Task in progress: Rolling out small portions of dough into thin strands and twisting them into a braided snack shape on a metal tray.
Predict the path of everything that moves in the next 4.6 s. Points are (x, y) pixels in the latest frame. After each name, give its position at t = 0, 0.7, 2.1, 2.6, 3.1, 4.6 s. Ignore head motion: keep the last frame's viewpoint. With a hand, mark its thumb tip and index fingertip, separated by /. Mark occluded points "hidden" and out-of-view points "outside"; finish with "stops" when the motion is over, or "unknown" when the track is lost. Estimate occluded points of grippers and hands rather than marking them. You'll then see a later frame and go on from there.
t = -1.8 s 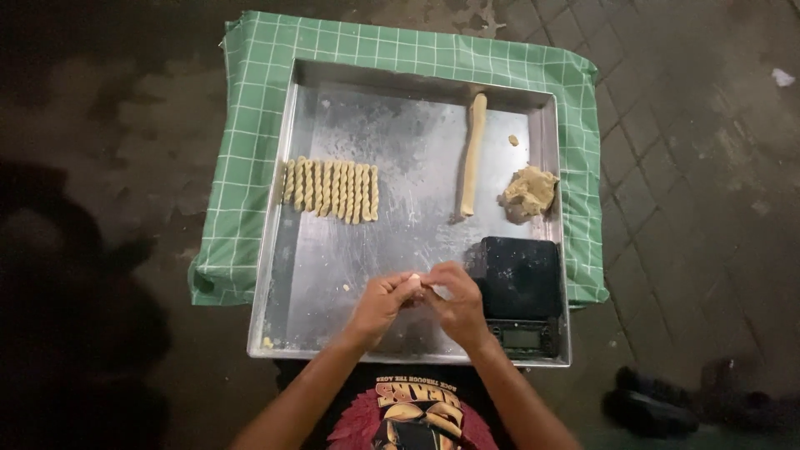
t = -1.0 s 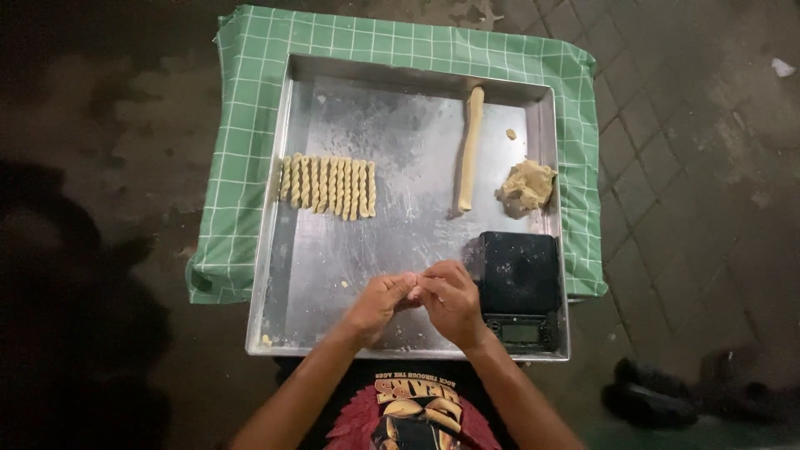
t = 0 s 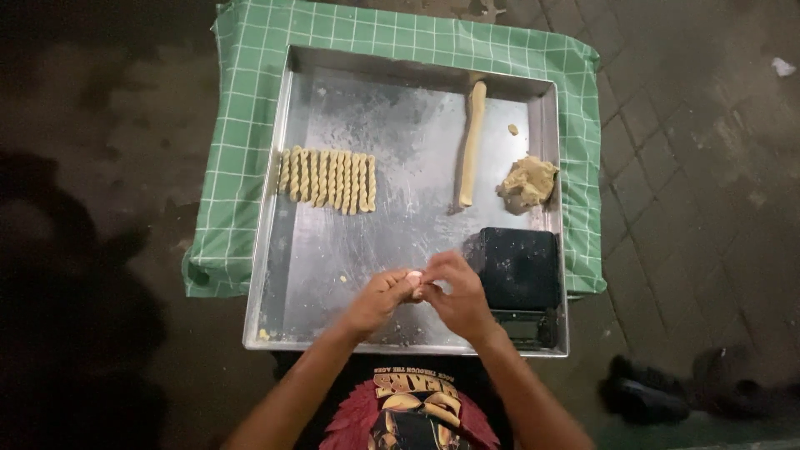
small piece of dough: (416, 276) (420, 286) (416, 287) (418, 302) (417, 278) (422, 292)
left hand: (415, 279)/(432, 287) (414, 275)/(434, 288) (419, 290)/(442, 299) (426, 307)/(430, 324) (411, 284)/(433, 300) (420, 292)/(443, 304)
right hand: (420, 286)/(426, 276) (422, 283)/(423, 276) (426, 291)/(425, 277) (418, 319)/(414, 291) (417, 299)/(419, 282) (425, 300)/(426, 283)

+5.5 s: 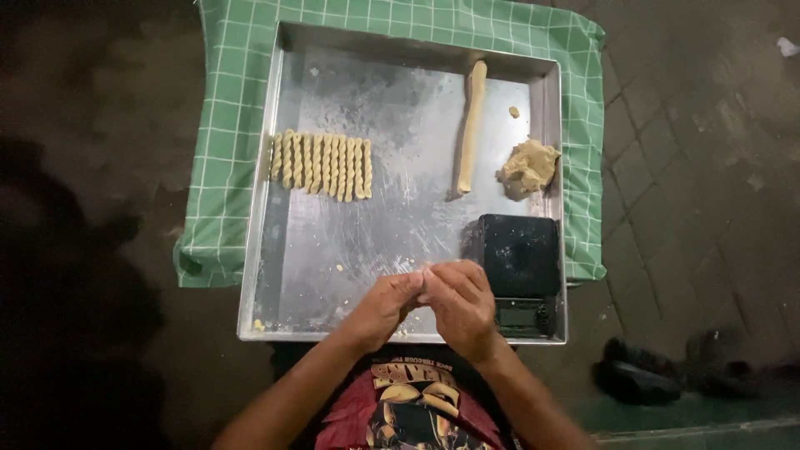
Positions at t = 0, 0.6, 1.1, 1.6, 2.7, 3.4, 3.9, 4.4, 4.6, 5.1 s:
small piece of dough: (422, 274) (424, 282) (423, 292) (426, 284) (427, 283) (426, 289) (424, 279) (430, 291) (427, 280) (425, 294)
left hand: (415, 274)/(437, 294) (421, 281)/(444, 290) (427, 298)/(441, 308) (417, 277)/(433, 294) (423, 287)/(439, 297) (426, 291)/(444, 299) (422, 280)/(440, 291) (432, 299)/(448, 303) (426, 288)/(448, 293) (424, 297)/(436, 307)
right hand: (422, 289)/(427, 274) (430, 286)/(431, 272) (426, 307)/(420, 279) (426, 291)/(428, 263) (430, 294)/(424, 273) (423, 303)/(426, 274) (428, 285)/(434, 268) (433, 296)/(428, 282) (433, 296)/(435, 276) (426, 302)/(422, 277)

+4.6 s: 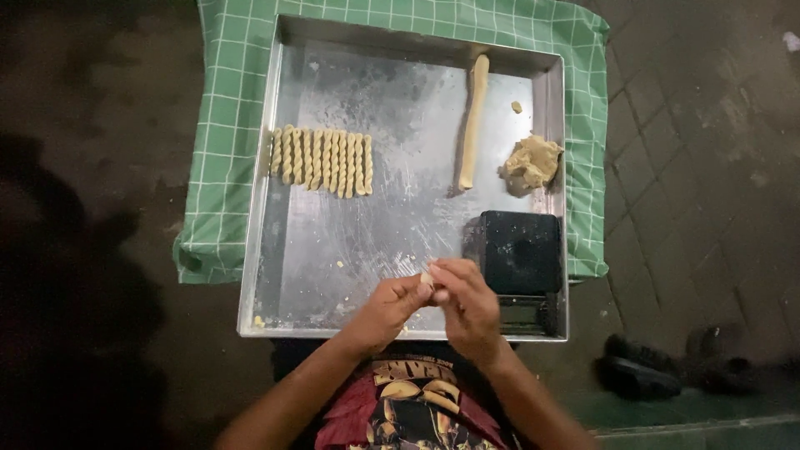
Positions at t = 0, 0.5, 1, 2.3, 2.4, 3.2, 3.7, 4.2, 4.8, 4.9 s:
small piece of dough: (426, 278) (424, 292) (421, 284) (421, 289) (423, 288) (422, 290) (426, 302) (421, 287) (425, 297) (422, 291)
left hand: (426, 285)/(448, 290) (424, 295)/(436, 304) (416, 279)/(435, 302) (421, 288)/(444, 296) (420, 285)/(442, 294) (424, 299)/(445, 297) (429, 309)/(440, 322) (426, 291)/(447, 296) (426, 297)/(447, 300) (420, 288)/(446, 295)
right hand: (433, 294)/(434, 273) (425, 300)/(422, 275) (417, 296)/(426, 279) (429, 292)/(428, 282) (428, 290)/(427, 279) (427, 294)/(424, 284) (427, 314)/(430, 286) (431, 298)/(434, 285) (427, 298)/(426, 289) (428, 290)/(427, 282)

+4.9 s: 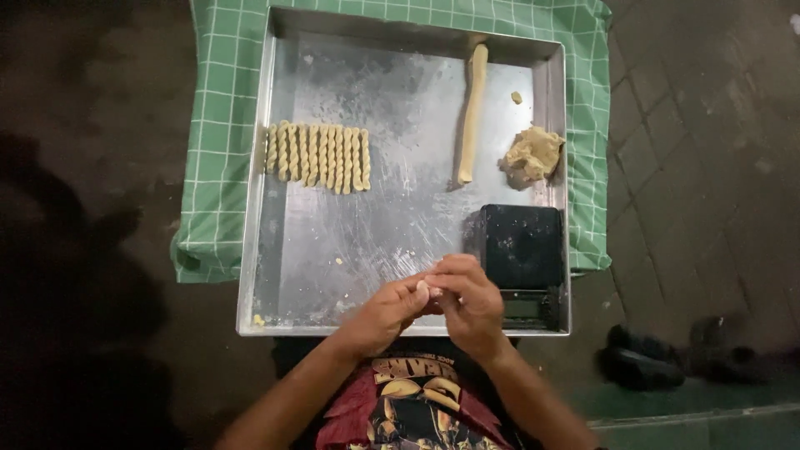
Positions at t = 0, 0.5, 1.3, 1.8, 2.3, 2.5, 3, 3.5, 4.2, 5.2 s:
small piece of dough: (424, 288) (413, 272) hidden hidden (464, 260) (459, 265) (447, 275) hidden hidden (406, 281)
left hand: (422, 285)/(448, 292) (421, 274)/(446, 279) (443, 245)/(421, 178) (446, 279)/(424, 192) (431, 283)/(436, 200) (414, 227)/(405, 161) (440, 261)/(423, 199) (407, 242)/(414, 176) (395, 249)/(419, 193) (372, 243)/(385, 174)
right hand: (430, 287)/(428, 279) (434, 292)/(432, 269) (456, 298)/(444, 211) (473, 248)/(450, 186) (509, 219)/(497, 146) (462, 297)/(444, 207) (484, 241)/(470, 165) (448, 268)/(450, 192) (458, 242)/(463, 162) (424, 270)/(435, 201)

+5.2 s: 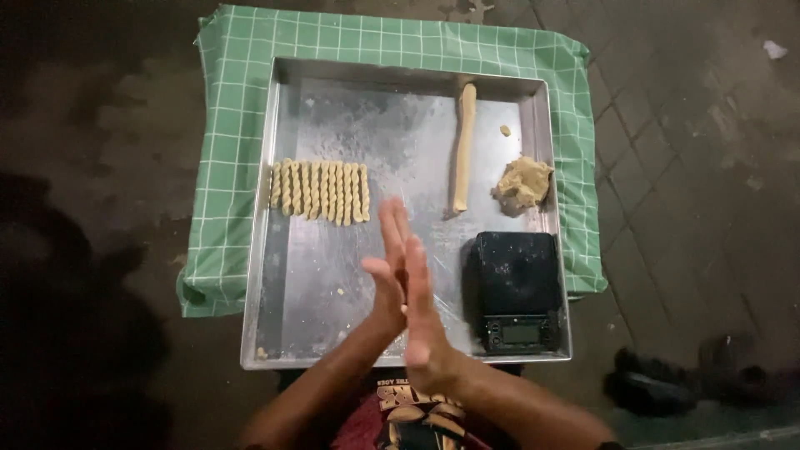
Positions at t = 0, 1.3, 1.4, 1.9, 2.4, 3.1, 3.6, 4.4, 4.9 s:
small piece of dough: (404, 307) (401, 267) (398, 275) (408, 275) (404, 274) (405, 273) (405, 272) (405, 270) hidden
left hand: (371, 272)/(383, 206) (344, 243)/(410, 223) (344, 248)/(405, 228) (400, 297)/(393, 263) (391, 318)/(400, 278) (401, 313)/(400, 271) (401, 304)/(403, 261) (402, 321)/(402, 272) (400, 292)/(404, 249)
right hand: (420, 297)/(428, 231) (413, 286)/(414, 263) (417, 280)/(417, 269) (428, 287)/(423, 268) (417, 312)/(414, 279) (412, 320)/(415, 276) (410, 314)/(412, 263) (409, 314)/(417, 269) (413, 295)/(414, 248)

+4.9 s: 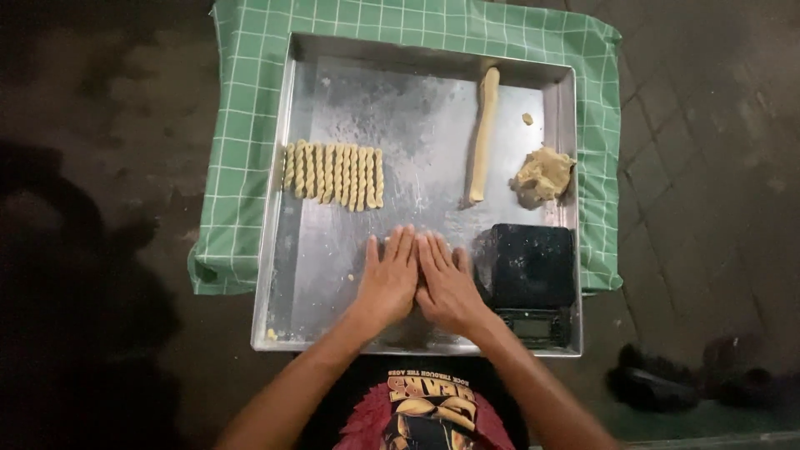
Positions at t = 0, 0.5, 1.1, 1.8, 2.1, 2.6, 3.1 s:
left hand: (409, 281)/(415, 238) (407, 286)/(409, 238) (408, 270)/(411, 219) (410, 299)/(413, 250) (411, 285)/(413, 237) (409, 283)/(413, 234) (411, 287)/(407, 233)
right hand: (423, 285)/(425, 237) (414, 285)/(421, 240) (414, 260)/(422, 219) (422, 299)/(426, 254) (418, 280)/(425, 239) (415, 276)/(425, 233) (430, 266)/(440, 227)

